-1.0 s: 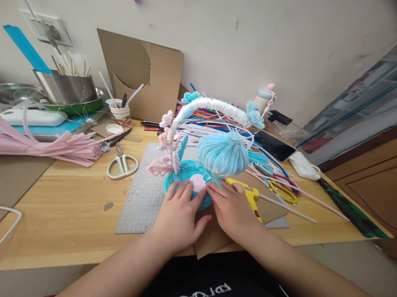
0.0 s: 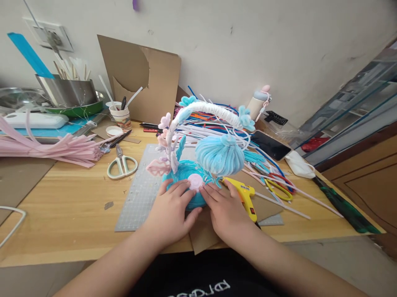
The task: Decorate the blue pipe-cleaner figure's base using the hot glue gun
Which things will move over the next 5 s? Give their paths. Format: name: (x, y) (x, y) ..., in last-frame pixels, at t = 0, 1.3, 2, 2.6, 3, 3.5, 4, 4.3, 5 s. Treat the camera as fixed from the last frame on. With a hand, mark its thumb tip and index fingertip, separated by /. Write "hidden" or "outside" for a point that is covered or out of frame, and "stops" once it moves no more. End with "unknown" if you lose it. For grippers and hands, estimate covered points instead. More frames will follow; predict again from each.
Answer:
blue pipe-cleaner lamp figure with flowers: (198, 159) (191, 156) (183, 159) (180, 158) (181, 152) (184, 156) stops
yellow hot glue gun: (244, 193) (244, 193) (244, 193) (244, 193) (244, 193) (244, 191) (253, 191) (262, 190) (263, 193)
left hand: (199, 207)/(197, 194) (190, 206)/(195, 185) (190, 198)/(190, 188) (195, 199)/(190, 192) (200, 201)/(189, 179) (200, 201)/(189, 183) (200, 201)/(190, 180) stops
right hand: (209, 203)/(199, 189) (197, 206)/(190, 189) (199, 207)/(187, 195) (209, 216)/(196, 209) (267, 194)/(263, 192) (266, 189)/(264, 192) unknown

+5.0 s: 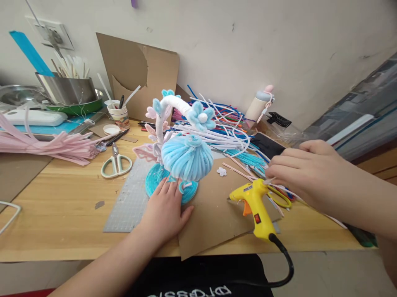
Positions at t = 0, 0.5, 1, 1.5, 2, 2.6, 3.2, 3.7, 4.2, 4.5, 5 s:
yellow hot glue gun: (255, 200) (236, 198) (245, 192) (241, 183) (217, 179) (217, 181) (217, 183) (217, 183) (216, 181) stops
right hand: (275, 175)/(275, 183) (250, 190)/(251, 189) (245, 209)/(243, 206) (229, 193)/(226, 190) (209, 180)/(210, 191) (209, 184)/(214, 196) (208, 189)/(214, 199) (210, 189)/(213, 200) (209, 186)/(217, 198) (210, 186)/(216, 196) (210, 184)/(215, 193)

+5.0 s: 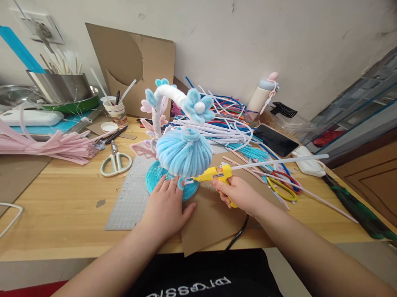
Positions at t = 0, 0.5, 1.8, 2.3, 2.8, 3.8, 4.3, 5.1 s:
blue pipe-cleaner lamp figure with flowers: (178, 150) (178, 150) (178, 151) (178, 151) (178, 150) (178, 150) (180, 152) (168, 163)
yellow hot glue gun: (218, 174) (220, 173) (220, 173) (219, 173) (224, 170) (241, 192) stops
left hand: (194, 202)/(184, 180) (194, 203)/(184, 181) (195, 202)/(185, 180) (195, 202)/(185, 181) (194, 202)/(184, 180) (190, 196)/(183, 179) (187, 204)/(183, 181) (166, 217)/(175, 196)

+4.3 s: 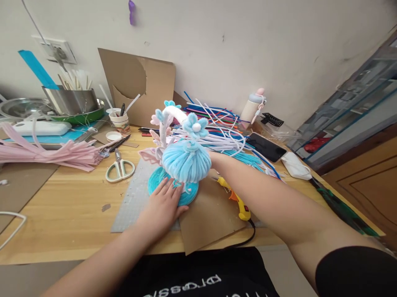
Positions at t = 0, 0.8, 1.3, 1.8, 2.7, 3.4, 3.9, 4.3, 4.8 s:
blue pipe-cleaner lamp figure with flowers: (181, 158) (171, 168) (170, 176) stops
left hand: (188, 207)/(184, 185) (169, 218)/(177, 199) (168, 217)/(171, 205) (167, 201)/(167, 203) (165, 210)/(170, 211) (164, 211)/(175, 205) (161, 214)/(177, 204) (163, 212)/(179, 199) (162, 213)/(177, 203)

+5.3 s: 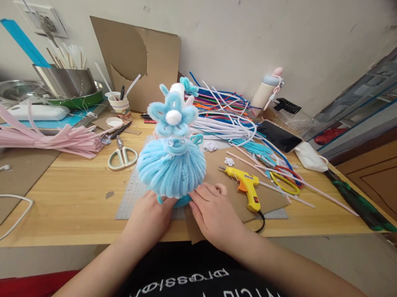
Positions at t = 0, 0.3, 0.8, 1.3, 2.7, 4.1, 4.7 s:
left hand: (168, 201)/(182, 190) (168, 201)/(184, 187) (168, 200)/(179, 195) (169, 200)/(178, 195) (168, 196)/(172, 201) (163, 184)/(166, 190) (171, 194)/(181, 190)

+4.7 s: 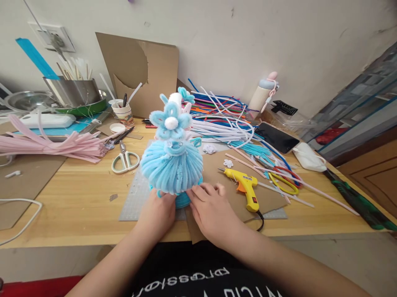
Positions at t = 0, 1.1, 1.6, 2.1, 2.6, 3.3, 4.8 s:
left hand: (172, 196)/(182, 192) (174, 196)/(177, 192) (175, 197)/(179, 199) (175, 198)/(179, 198) (180, 204)/(185, 203) (184, 206)/(186, 201) (184, 207)/(189, 200)
right hand: (192, 202)/(186, 192) (193, 202)/(185, 193) (193, 201)/(185, 194) (193, 203)/(184, 194) (206, 212)/(191, 204) (225, 224)/(228, 233) (228, 228)/(225, 225)

